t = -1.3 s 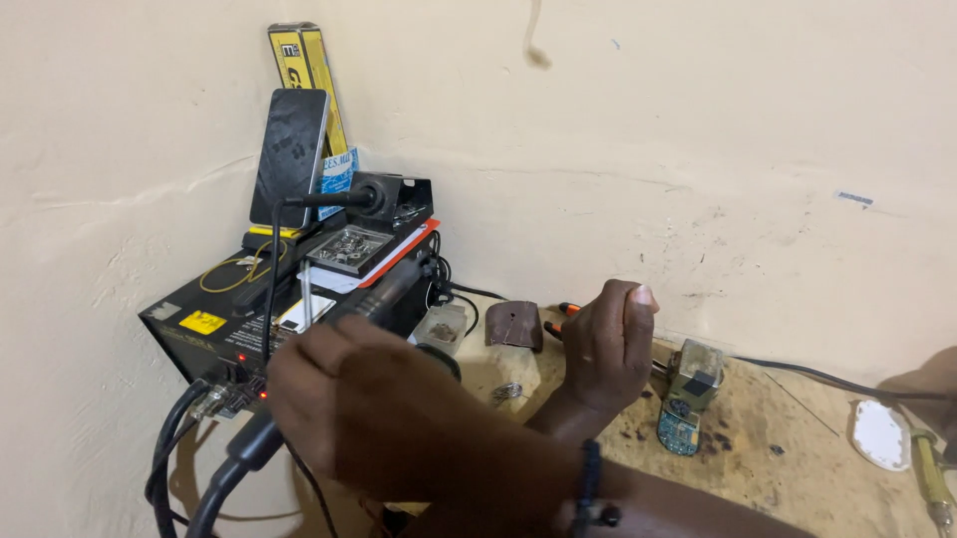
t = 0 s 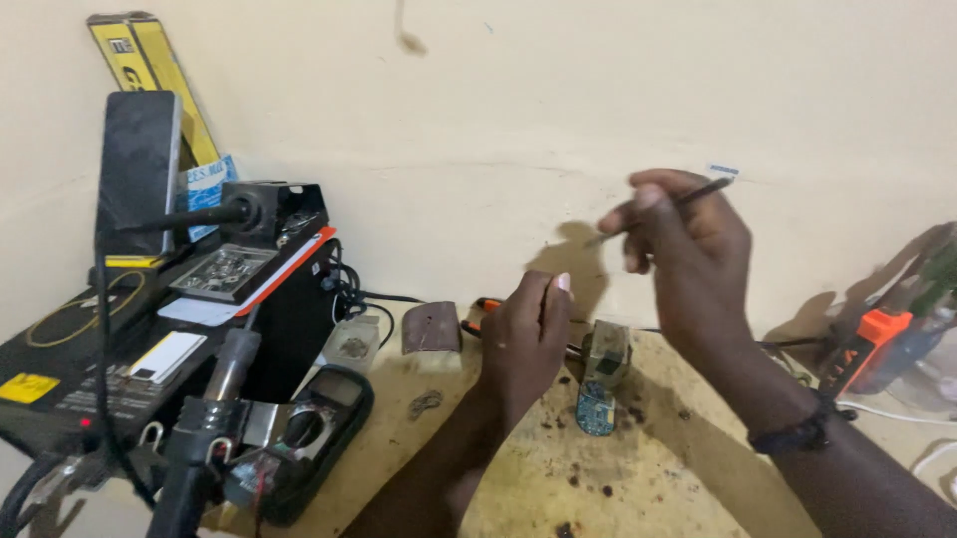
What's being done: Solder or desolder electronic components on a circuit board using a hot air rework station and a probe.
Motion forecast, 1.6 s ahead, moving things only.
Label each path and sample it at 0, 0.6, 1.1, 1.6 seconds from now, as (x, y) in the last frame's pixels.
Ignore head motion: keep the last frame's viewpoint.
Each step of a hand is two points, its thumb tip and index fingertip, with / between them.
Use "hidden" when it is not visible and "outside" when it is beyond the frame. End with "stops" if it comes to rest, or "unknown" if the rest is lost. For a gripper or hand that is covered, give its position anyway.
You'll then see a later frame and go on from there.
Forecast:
thin metal probe with dark handle: (665, 208) (688, 298) (691, 302) (677, 308)
left hand: (559, 288)/(556, 311) (571, 291)/(571, 307) (589, 310)/(586, 319) (562, 307)/(565, 306)
right hand: (638, 200)/(624, 193) (670, 288)/(654, 308) (676, 292)/(657, 312) (648, 298)/(634, 294)

